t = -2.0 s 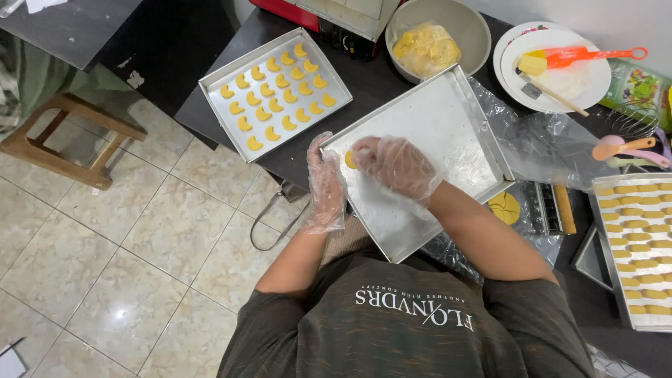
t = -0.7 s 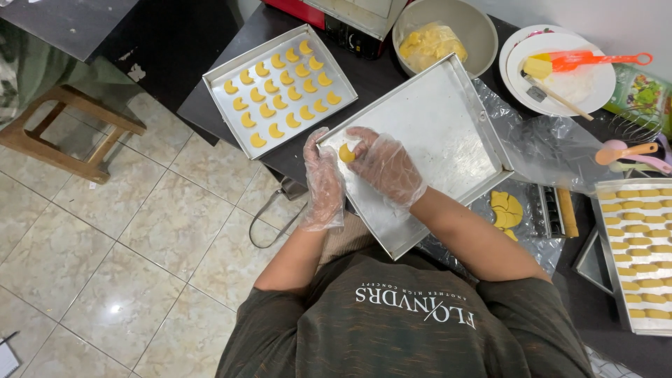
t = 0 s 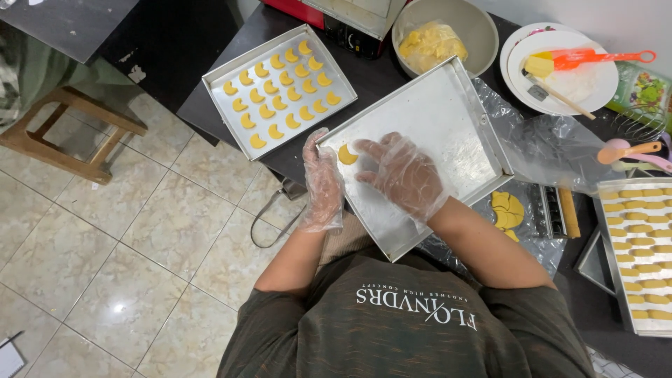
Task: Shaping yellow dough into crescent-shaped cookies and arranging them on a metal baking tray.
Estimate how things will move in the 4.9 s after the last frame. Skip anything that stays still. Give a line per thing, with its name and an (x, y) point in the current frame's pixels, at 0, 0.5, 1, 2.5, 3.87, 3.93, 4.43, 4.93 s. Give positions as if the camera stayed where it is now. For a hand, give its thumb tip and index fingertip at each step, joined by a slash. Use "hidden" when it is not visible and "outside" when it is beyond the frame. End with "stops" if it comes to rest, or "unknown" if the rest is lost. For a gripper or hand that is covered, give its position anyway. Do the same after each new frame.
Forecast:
square metal baking tray: (415, 155) (413, 156) (335, 138) (333, 122) stops
yellow crescent dough cookie: (346, 156) (346, 154) (272, 143) (276, 138) stops
left hand: (327, 151)/(325, 131) (325, 149)/(325, 129) (256, 144)/(251, 127) (241, 133)/(217, 123) (469, 176)/(482, 179) (468, 176)/(480, 177) (473, 181)/(482, 179) (481, 198)/(484, 193)
right hand: (359, 173)/(359, 146) (364, 180)/(365, 157) (434, 167)/(440, 153) (495, 196)/(505, 175) (523, 204)/(503, 191) (523, 206)/(502, 192) (497, 202)/(500, 202) (525, 201)/(529, 198)

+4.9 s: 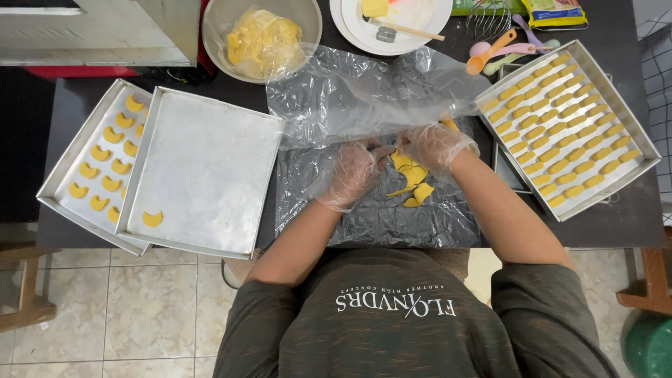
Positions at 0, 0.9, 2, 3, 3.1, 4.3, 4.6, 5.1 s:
yellow crescent dough cookie: (401, 161) (401, 161) (401, 161) (402, 164) (402, 164) (404, 165) (404, 166) (367, 168)
left hand: (388, 162)/(389, 155) (384, 162)/(384, 151) (354, 147)/(371, 142) (375, 159)/(385, 152) (376, 160)/(385, 152) (394, 174)/(397, 163) (398, 179)/(396, 169) (362, 173)/(361, 172)
right hand: (427, 145)/(430, 140) (423, 181)/(427, 183) (406, 153)/(410, 148) (408, 152)/(411, 154) (409, 155)/(412, 157) (408, 162)/(416, 157) (411, 165)/(418, 158) (387, 157)/(390, 137)

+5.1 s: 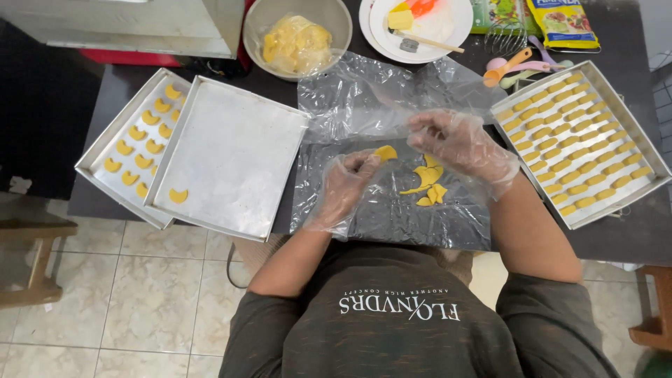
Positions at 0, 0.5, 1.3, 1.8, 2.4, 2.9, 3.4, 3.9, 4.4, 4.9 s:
yellow crescent dough cookie: (385, 153) (314, 171) (187, 180) (199, 172) (203, 171) (191, 173) (183, 177) stops
left hand: (380, 157)/(378, 159) (317, 181)/(316, 174) (179, 257)/(156, 255) (171, 261)/(152, 259) (160, 264)/(138, 261) (167, 262)/(145, 261) (172, 259)/(152, 257) (176, 256)/(157, 253) (177, 257)/(157, 256) (215, 243)/(191, 234)
right hand: (405, 143)/(408, 126) (311, 171)/(316, 163) (188, 176)/(189, 170) (199, 177)/(200, 167) (193, 176)/(197, 165) (181, 157)/(185, 151) (223, 168)/(187, 166) (217, 177)/(185, 174) (217, 168)/(179, 161) (362, 146)/(355, 119)

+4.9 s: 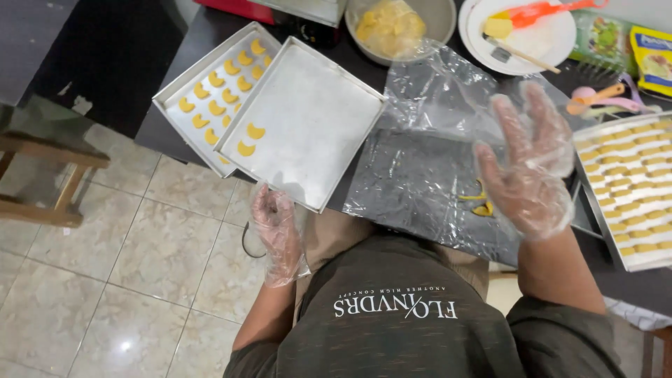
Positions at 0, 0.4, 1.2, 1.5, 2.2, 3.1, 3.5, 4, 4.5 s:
left hand: (284, 200)/(263, 186) (361, 196)/(351, 175) (443, 205)/(441, 192) (467, 179)/(449, 172) (454, 164)/(457, 158) stops
right hand: (478, 135)/(500, 103) (596, 215)/(620, 199) (502, 183)/(498, 174) (500, 180)/(492, 170) (488, 178)/(473, 169) (494, 166)/(477, 167) (486, 173)/(469, 173) (480, 173)/(471, 172) (480, 177)/(478, 173)

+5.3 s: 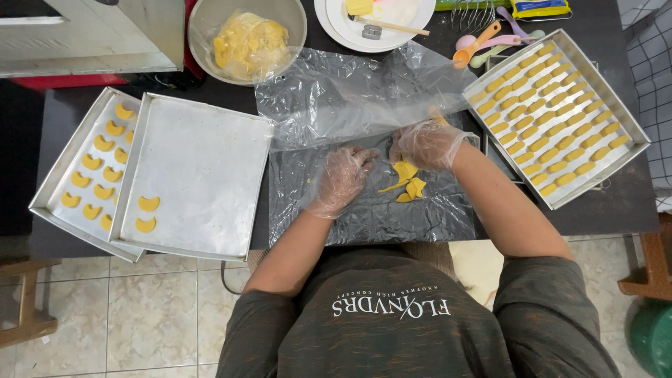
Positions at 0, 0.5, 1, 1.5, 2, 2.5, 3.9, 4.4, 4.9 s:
right hand: (403, 157)/(407, 155) (396, 164)/(401, 161) (396, 158)/(405, 155) (395, 158)/(407, 154) (403, 153)/(410, 150) (399, 152)/(409, 146) (405, 155)/(394, 147) (405, 157)/(405, 153) (403, 158)/(400, 145)

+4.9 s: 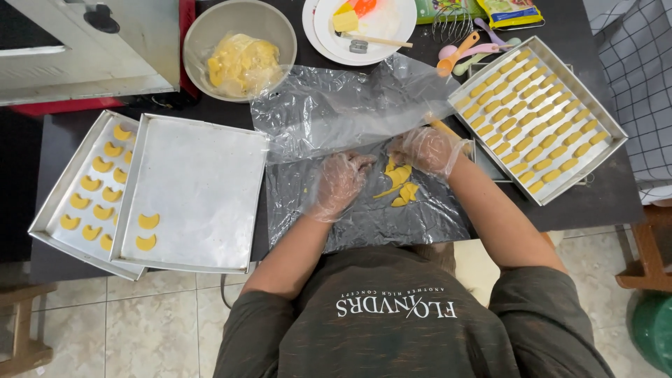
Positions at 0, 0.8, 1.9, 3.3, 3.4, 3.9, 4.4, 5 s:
small yellow dough scrap: (392, 163) (386, 162) (380, 165) (397, 146) (398, 145) (401, 137) stops
left hand: (365, 169)/(367, 164) (366, 163)/(363, 158) (360, 163)/(360, 157) (362, 165)/(362, 158) (361, 165)/(362, 158) (359, 171)/(355, 162) (377, 193)/(371, 159) (374, 199)/(373, 159)
right hand: (396, 162)/(392, 150) (386, 163)/(385, 152) (379, 162)/(383, 154) (397, 146)/(392, 140) (402, 138)/(394, 134) (400, 196)/(411, 177) (381, 215)/(374, 188) (390, 215)/(387, 191)

